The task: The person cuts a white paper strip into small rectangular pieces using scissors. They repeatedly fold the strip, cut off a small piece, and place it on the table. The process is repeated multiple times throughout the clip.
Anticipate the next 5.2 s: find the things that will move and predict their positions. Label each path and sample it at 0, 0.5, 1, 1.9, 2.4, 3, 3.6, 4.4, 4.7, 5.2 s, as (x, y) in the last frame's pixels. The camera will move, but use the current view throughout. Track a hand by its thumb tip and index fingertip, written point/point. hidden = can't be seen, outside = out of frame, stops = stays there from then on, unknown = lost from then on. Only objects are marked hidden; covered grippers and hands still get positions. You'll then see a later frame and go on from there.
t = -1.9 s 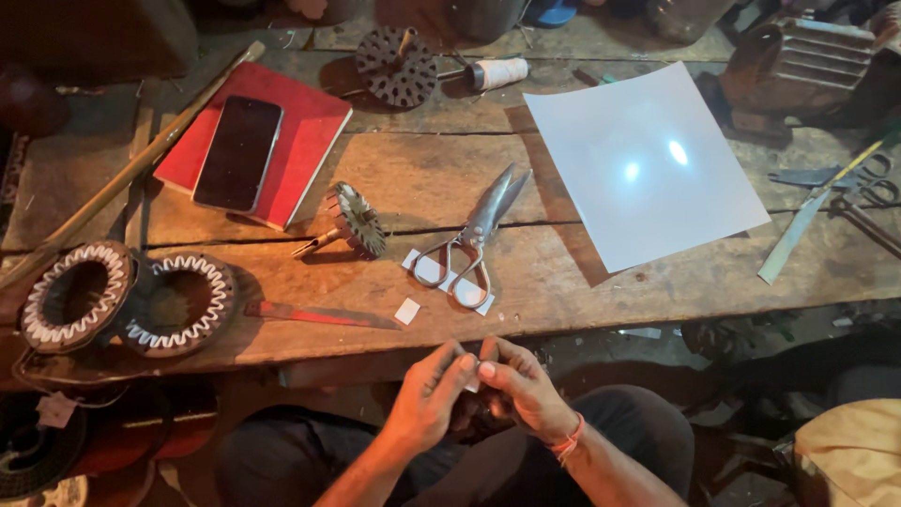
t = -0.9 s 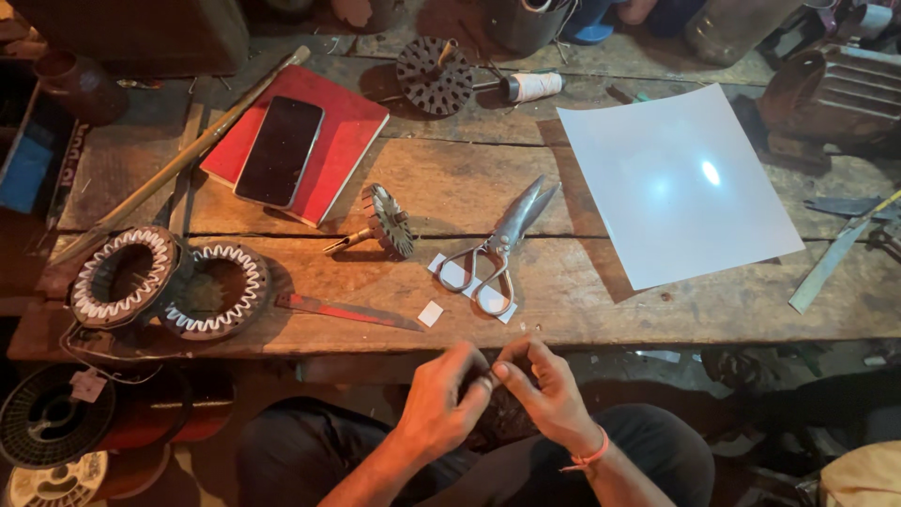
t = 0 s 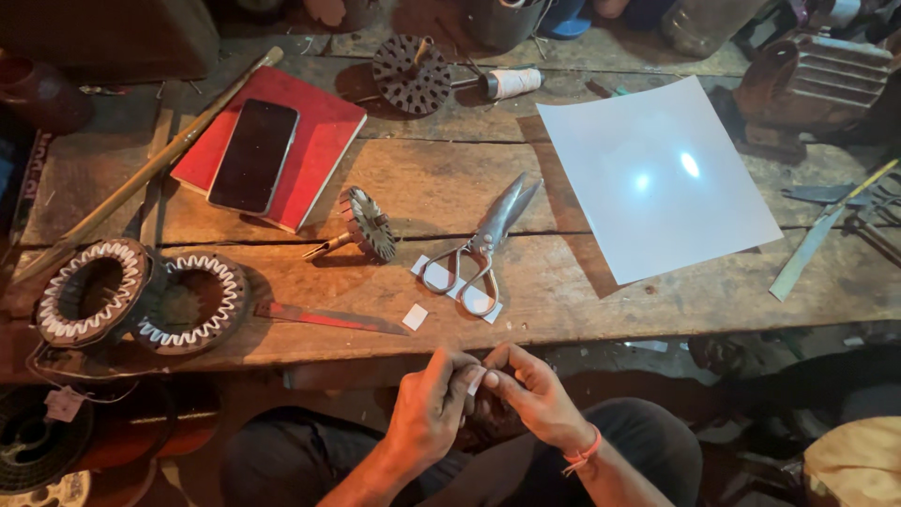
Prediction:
small folded white paper piece: (476, 380) (489, 377) (490, 373) (484, 389) (478, 372) (498, 331) (429, 332) (425, 325) (421, 326) (433, 351)
red hacksaw blade: (332, 318) (332, 318) (332, 318) (332, 318) (332, 318) (325, 321) (356, 354) (334, 329) (331, 349) (320, 345)
small flat white paper piece: (415, 317) (415, 317) (415, 317) (415, 317) (415, 317) (411, 303) (400, 293) stops
left hand: (476, 371)/(473, 370) (484, 383)/(480, 375) (483, 374)/(477, 368) (478, 374)/(475, 390) (464, 363)/(467, 373) (434, 349)/(407, 305) (378, 379)/(393, 358) (402, 337)/(411, 321) (398, 358)/(415, 329) (382, 352)/(399, 330)
right hand: (490, 376)/(488, 379) (492, 377)/(497, 384) (485, 376)/(492, 381) (493, 375)/(495, 387) (475, 388)/(469, 380) (494, 335)/(495, 324) (439, 365)/(429, 340) (454, 364)/(424, 340) (453, 360)/(433, 334) (454, 367)/(440, 353)

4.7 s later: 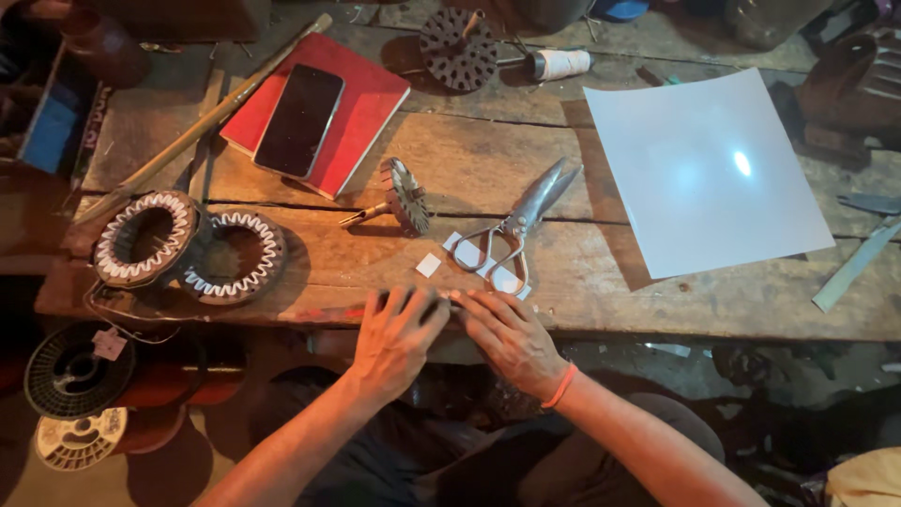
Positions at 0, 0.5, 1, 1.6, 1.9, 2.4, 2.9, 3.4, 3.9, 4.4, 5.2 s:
small folded white paper piece: (450, 299) (460, 324) (481, 382) (480, 364) (472, 342) (462, 300) (456, 297) (457, 297) (462, 305) (472, 340) (478, 340)
red hacksaw blade: (363, 313) (353, 307) (366, 305) (366, 305) (366, 305) (358, 306) (360, 305) (369, 285) (366, 316) (339, 279) (339, 279)
left hand: (427, 327)/(445, 301) (412, 320)/(429, 299) (475, 371)/(472, 381) (468, 363)/(470, 368) (462, 351)/(458, 342) (412, 335)/(428, 318) (442, 308)/(439, 296) (442, 300)/(449, 282) (431, 343)/(448, 322) (453, 362)/(467, 341) (460, 366)/(475, 328)
right hand: (479, 335)/(462, 308) (480, 342)/(468, 326) (496, 377)/(498, 386) (478, 378)/(486, 383) (479, 352)/(482, 340) (470, 322)/(465, 304) (475, 341)/(452, 309) (473, 336)/(458, 308) (485, 339)/(471, 294) (481, 338)/(480, 327) (490, 336)/(488, 325)

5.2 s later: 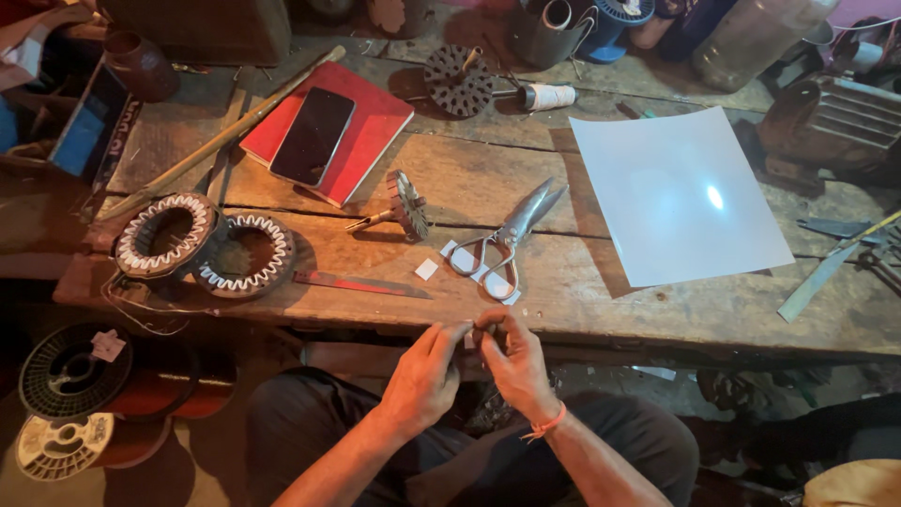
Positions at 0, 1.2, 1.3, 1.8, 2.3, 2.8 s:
left hand: (452, 360)/(467, 323) (387, 224)/(382, 216) (387, 225)/(384, 217) (390, 225)/(377, 193) (401, 236)/(379, 193) (366, 246)/(341, 213)
right hand: (480, 338)/(478, 327) (413, 240)/(415, 217) (413, 240)/(415, 217) (415, 239)/(416, 214) (412, 239)/(413, 207) (419, 245)/(421, 220)

